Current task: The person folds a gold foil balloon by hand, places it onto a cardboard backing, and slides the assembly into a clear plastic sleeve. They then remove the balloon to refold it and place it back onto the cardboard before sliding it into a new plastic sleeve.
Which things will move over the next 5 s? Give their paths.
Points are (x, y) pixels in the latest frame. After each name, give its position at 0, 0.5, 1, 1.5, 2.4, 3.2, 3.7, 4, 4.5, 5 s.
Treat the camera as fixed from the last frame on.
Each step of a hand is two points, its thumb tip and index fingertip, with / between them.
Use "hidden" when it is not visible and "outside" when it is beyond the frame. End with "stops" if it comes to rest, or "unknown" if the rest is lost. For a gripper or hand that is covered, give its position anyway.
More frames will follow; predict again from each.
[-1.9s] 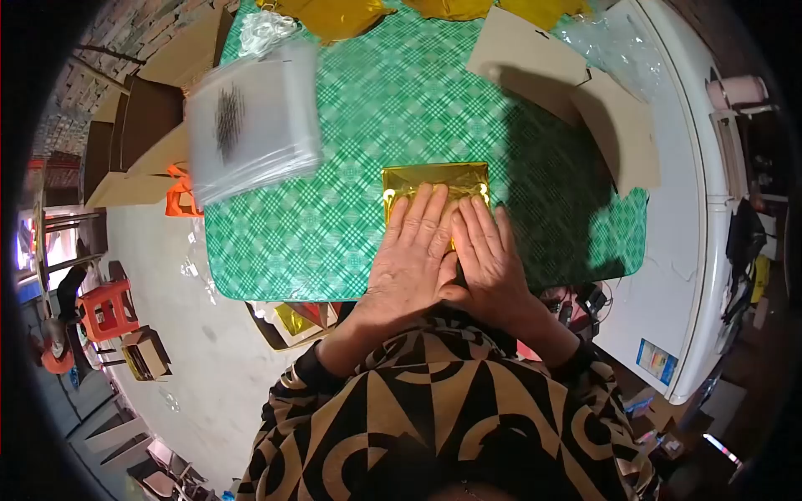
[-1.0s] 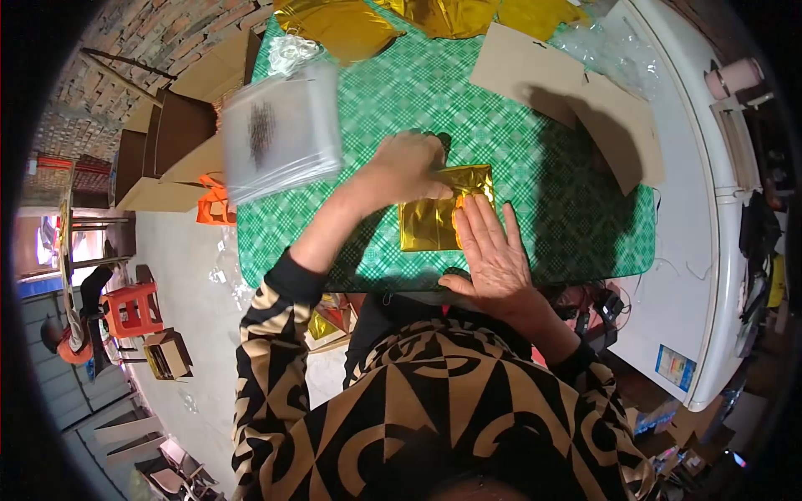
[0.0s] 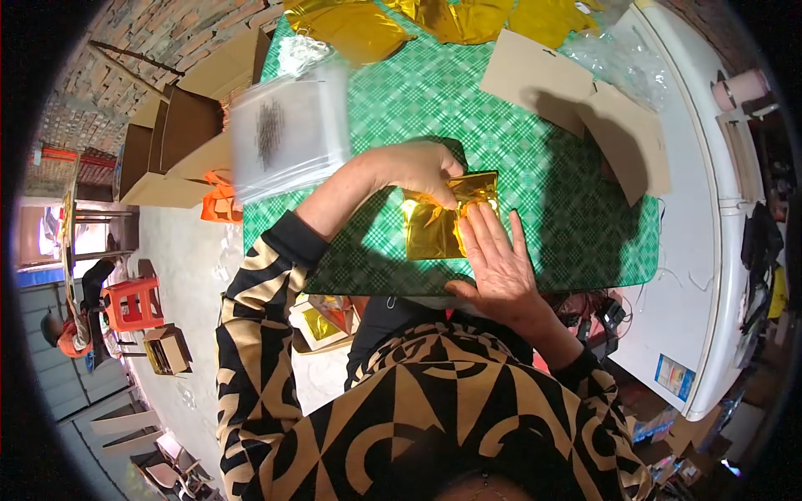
folded gold foil balloon: (451, 217) (443, 222) (381, 239) (343, 210) (349, 213) (348, 192) (324, 178) (313, 173) (299, 184) (407, 136)
cardboard backing card: (538, 80) (538, 80) (522, 90) (463, 187) (460, 195) stops
small white ribbon coil: hidden hidden hidden hidden (311, 43) (480, 186) (489, 185) (485, 186) (482, 210) (466, 188)
left hand: (452, 208)/(449, 196) (443, 215)/(443, 207) (354, 241)/(362, 218) (317, 217)/(326, 193) (324, 227)/(335, 202) (325, 204)/(330, 187) (299, 193)/(300, 169) (288, 191)/(290, 166) (273, 204)/(278, 180) (378, 161)/(372, 152)
right hand: (450, 286)/(468, 220) (460, 281)/(475, 216) (500, 165)/(513, 120) (448, 228)/(445, 195) (307, 38)/(311, 35) (481, 176)/(481, 169) (511, 189)/(509, 166) (497, 181)/(491, 172) (492, 203)/(496, 197) (495, 170)/(491, 162)

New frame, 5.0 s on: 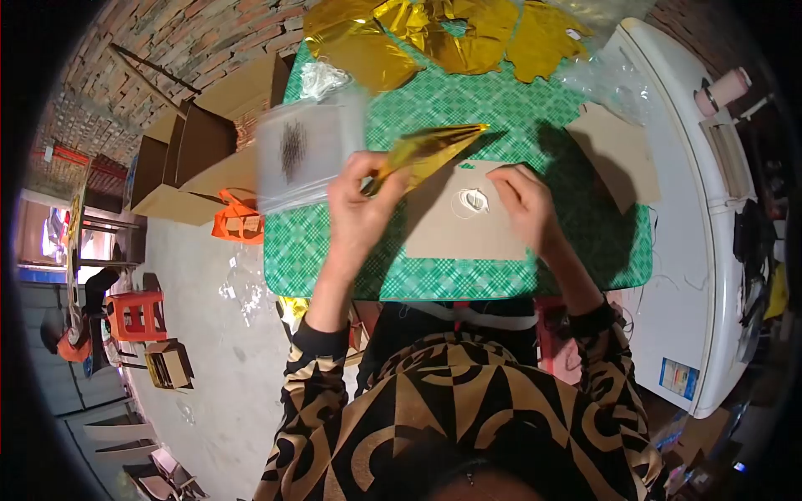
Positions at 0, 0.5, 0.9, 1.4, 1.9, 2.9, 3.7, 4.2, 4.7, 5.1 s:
folded gold foil balloon: (424, 153) (473, 204) (471, 207) (468, 209) (471, 210) (469, 208) (465, 213) stops
left hand: (398, 174)/(393, 167) (468, 234)/(474, 218) (466, 238)/(471, 226) (465, 239)/(468, 225) (471, 238)/(470, 211) (475, 215)/(470, 174) (422, 216)/(424, 190) (414, 230)/(419, 213) (418, 249)/(424, 228) (420, 239)/(424, 216)
right hand: (497, 184)/(494, 177) (513, 177)/(511, 177) (497, 177)/(504, 182) (496, 176)/(505, 175) (497, 177)/(503, 174) (460, 231)/(475, 176) (460, 237)/(473, 181) unknown

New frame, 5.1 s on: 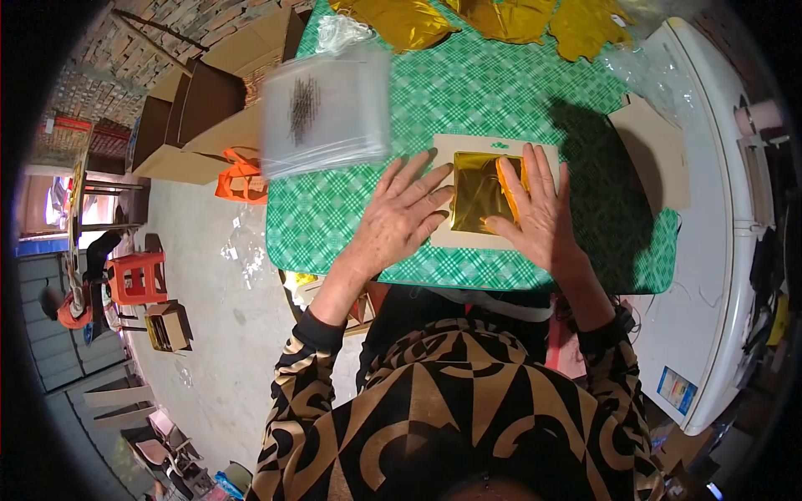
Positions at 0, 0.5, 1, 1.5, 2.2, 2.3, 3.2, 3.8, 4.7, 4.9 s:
folded gold foil balloon: (493, 194) (494, 195) (503, 194) (509, 197) (509, 239) (510, 250) (543, 244) (555, 230) (597, 258) (603, 257)
cardboard backing card: (495, 193) (495, 193) (495, 193) (495, 193) (498, 237) (500, 247) (544, 242) (554, 228) (595, 254) (601, 254)
clear plastic sleeve: (326, 109) (326, 109) (326, 109) (326, 109) (326, 109) (326, 109) (326, 109) (320, 108) (479, 138) (475, 133)
left hand: (444, 219)/(451, 193) (447, 216)/(453, 195) (511, 193)/(509, 141) (512, 201)/(511, 151) (512, 245)/(508, 197) (513, 258)/(509, 209) (376, 153)/(353, 117) (330, 118)/(328, 105) (493, 222)/(497, 200) (491, 218)/(494, 202)
right hand: (490, 220)/(506, 161) (488, 221)/(505, 161) (487, 218)/(507, 159) (511, 228)/(536, 166) (551, 314)/(562, 301) (532, 328)/(537, 325) (553, 282)/(549, 267) (566, 264)/(563, 248) (607, 289)/(598, 276) (613, 285)/(610, 268)

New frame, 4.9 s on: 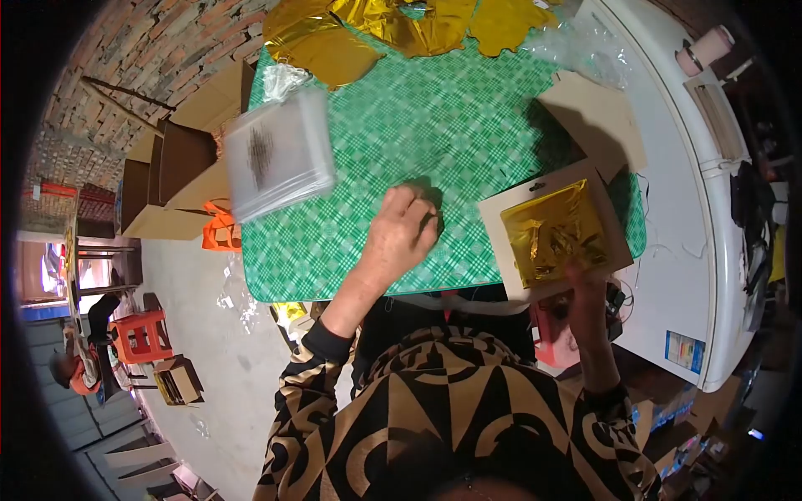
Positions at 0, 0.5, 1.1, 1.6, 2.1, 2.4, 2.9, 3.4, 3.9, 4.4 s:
folded gold foil balloon: (555, 234) (518, 259) (520, 254) (520, 240) (515, 249) (505, 256) (497, 264) (500, 273) (501, 274) (492, 270)
cardboard backing card: (555, 232) (518, 259) (514, 258) (512, 247) (509, 253) (502, 261) (499, 265) (500, 271) (499, 272) (492, 267)
clear plastic sleeve: (403, 148) (421, 150) (422, 152) (425, 154) (423, 163) (420, 180) (416, 183) (419, 188) (421, 198) (417, 194)
left hand: (433, 222)/(431, 206) (447, 223)/(445, 213) (442, 222)/(438, 216) (444, 232)/(441, 226) (444, 241)/(439, 235) (438, 257)/(437, 252) (430, 256)/(423, 251) (436, 260)/(428, 263) (438, 280)/(434, 275) (441, 259)/(437, 250)
right hand: (571, 258)/(566, 243) (542, 279)/(535, 268) (547, 262)/(534, 257) (549, 247)/(534, 252) (543, 259)/(530, 265) (530, 264)/(520, 273) (521, 280)/(513, 287) (525, 293)/(515, 301) (521, 294)/(510, 299) (508, 290)/(501, 290)

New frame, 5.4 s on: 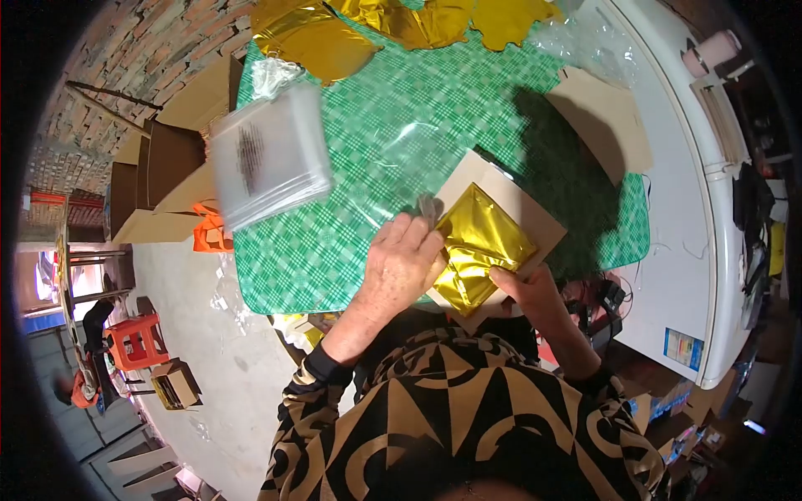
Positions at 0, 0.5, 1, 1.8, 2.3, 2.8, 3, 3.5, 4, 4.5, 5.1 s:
folded gold foil balloon: (480, 248) (472, 217) (462, 232) (444, 319) (447, 315) (444, 310) (442, 309) (444, 298) (442, 278) (450, 281) (448, 262)
cardboard backing card: (477, 239) (469, 211) (466, 228) (447, 313) (446, 306) (442, 303) (439, 300) (442, 289) (438, 269) (447, 270) (447, 256)
clear plastic sleeve: (411, 183) (429, 174) (459, 204) (447, 300) (445, 302) (442, 300) (439, 298) (442, 289) (438, 269) (447, 270) (447, 256)
left hand: (438, 251)/(435, 238) (435, 245)/(430, 226) (425, 265)/(413, 231) (387, 352)/(394, 304) (386, 340)/(392, 323) (395, 340)/(398, 337) (397, 348)/(399, 325) (400, 336)/(404, 317) (397, 315)/(403, 300) (398, 303)/(410, 289) (400, 283)/(408, 263)
right hand: (492, 270)/(485, 270) (478, 252)/(476, 229) (478, 267)/(462, 259) (505, 314)/(490, 309) (504, 311)/(496, 322) (504, 328)/(490, 318) (505, 321)/(489, 315) (506, 314)/(493, 307) (512, 301)/(521, 268) (486, 315)/(476, 277) (484, 289)/(464, 259)

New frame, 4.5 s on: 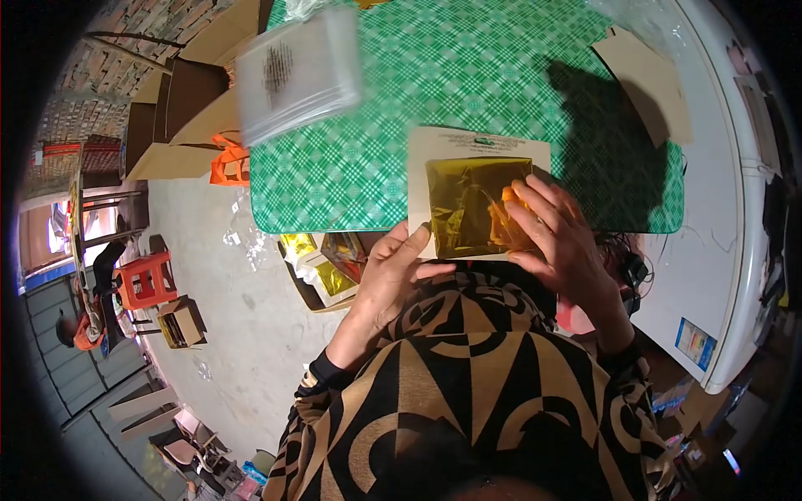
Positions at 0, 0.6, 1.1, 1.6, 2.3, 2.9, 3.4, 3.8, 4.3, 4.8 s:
folded gold foil balloon: (481, 208) (481, 186) (483, 175) (486, 173) (487, 164) (521, 140) (520, 138) (525, 137) (500, 134) (489, 167)
cardboard backing card: (480, 195) (481, 180) (480, 175) (483, 169) (485, 166) (508, 153) (507, 152) (512, 153) (494, 157) (485, 160)
clear plastic sleeve: (480, 195) (481, 180) (480, 174) (483, 168) (486, 164) (515, 134) (515, 133) (518, 132) (498, 146) (485, 158)
left hand: (423, 224)/(436, 214) (427, 200)/(437, 184) (432, 199)/(437, 180) (441, 206)/(437, 178) (466, 195)/(462, 172) (506, 170)/(512, 166) (507, 169)/(509, 176) (513, 169)/(516, 183) (478, 179)/(483, 205) (428, 179)/(445, 173)
right hand: (516, 253)/(511, 205) (516, 224)/(499, 186) (521, 207)/(511, 169) (513, 208)/(500, 174) (514, 206)/(503, 170) (527, 180)/(534, 171) (525, 168)/(535, 171) (524, 159)/(538, 168) (521, 154)/(532, 157) (486, 213)/(500, 162)

